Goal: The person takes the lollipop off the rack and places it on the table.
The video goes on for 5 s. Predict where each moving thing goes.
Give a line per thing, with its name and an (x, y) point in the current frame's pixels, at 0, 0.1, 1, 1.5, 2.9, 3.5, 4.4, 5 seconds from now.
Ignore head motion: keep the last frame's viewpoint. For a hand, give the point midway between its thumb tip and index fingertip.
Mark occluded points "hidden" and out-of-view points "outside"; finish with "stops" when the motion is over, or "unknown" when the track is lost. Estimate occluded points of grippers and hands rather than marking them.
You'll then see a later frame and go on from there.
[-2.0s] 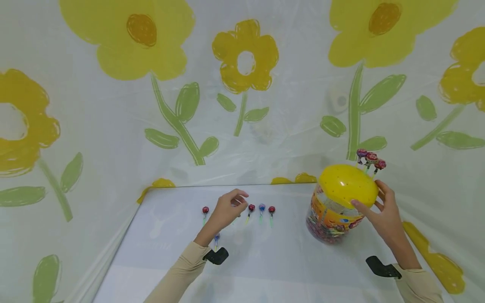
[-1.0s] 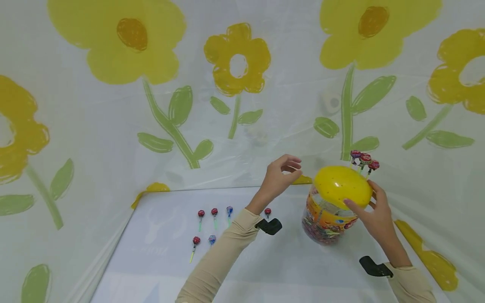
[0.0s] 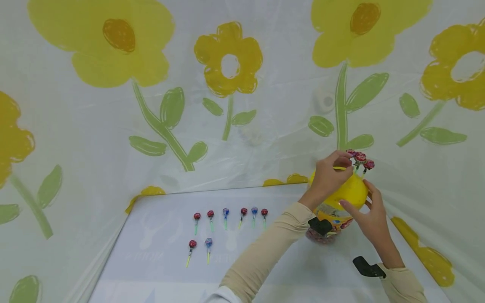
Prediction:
green and orange lollipop: (359, 161) (359, 161) (360, 155) (338, 164) (245, 219) (225, 238) (225, 243) (225, 243)
left hand: (353, 162) (356, 162) (361, 154) (339, 165) (245, 218) (225, 237) (225, 235) (258, 189)

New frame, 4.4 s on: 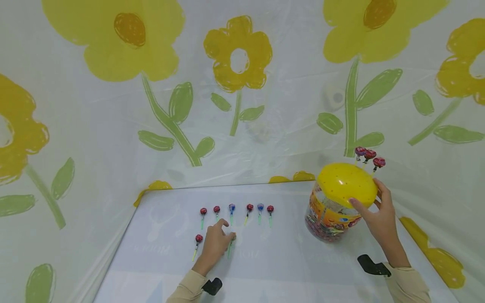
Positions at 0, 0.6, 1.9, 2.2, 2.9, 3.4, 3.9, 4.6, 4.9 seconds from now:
purple lollipop: (360, 152) (360, 152) (360, 152) (360, 152) (361, 152) (355, 140) (326, 155) (281, 182) (266, 194)
left hand: (231, 230) (265, 185) (340, 152) (356, 152) (364, 148) (360, 138) (329, 155) (282, 180) (268, 193)

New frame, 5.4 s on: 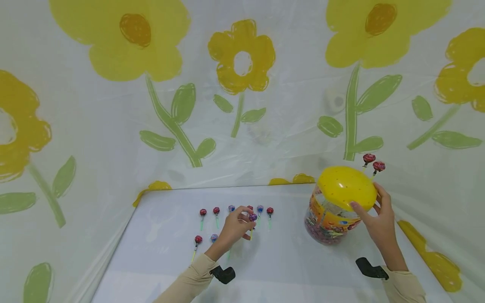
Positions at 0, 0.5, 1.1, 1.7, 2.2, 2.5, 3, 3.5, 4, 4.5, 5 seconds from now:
purple lollipop: (253, 220) (247, 236) (247, 240) stops
left hand: (253, 219) (247, 236) (247, 240) (247, 222) (265, 199) (283, 188) (312, 173) (347, 166) (373, 165) (382, 168) (380, 158)

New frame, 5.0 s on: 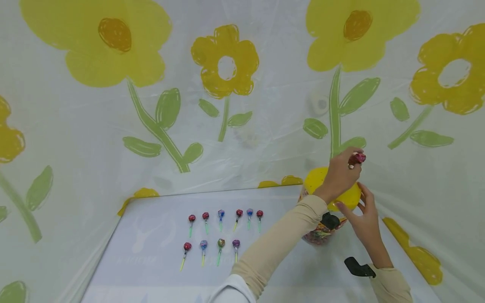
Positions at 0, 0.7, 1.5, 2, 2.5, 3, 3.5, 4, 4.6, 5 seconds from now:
pink lollipop: (360, 159) (332, 150) (292, 173) (264, 199) (254, 217) (250, 232) (251, 241) stops
left hand: (362, 158) (336, 149) (296, 172) (268, 197) (257, 215) (252, 232) (252, 241) (250, 243) (251, 227) (263, 205)

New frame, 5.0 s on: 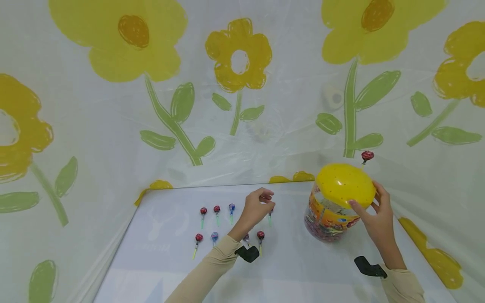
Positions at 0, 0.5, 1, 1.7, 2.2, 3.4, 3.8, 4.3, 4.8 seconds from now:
red lollipop: (368, 157) (368, 157) (368, 157) (368, 157) (368, 157) (323, 150) (311, 158) (296, 177) (285, 205)
left hand: (274, 200) (298, 174) (326, 159) (358, 153) (373, 157) (328, 147) (316, 157) (301, 176) (290, 203)

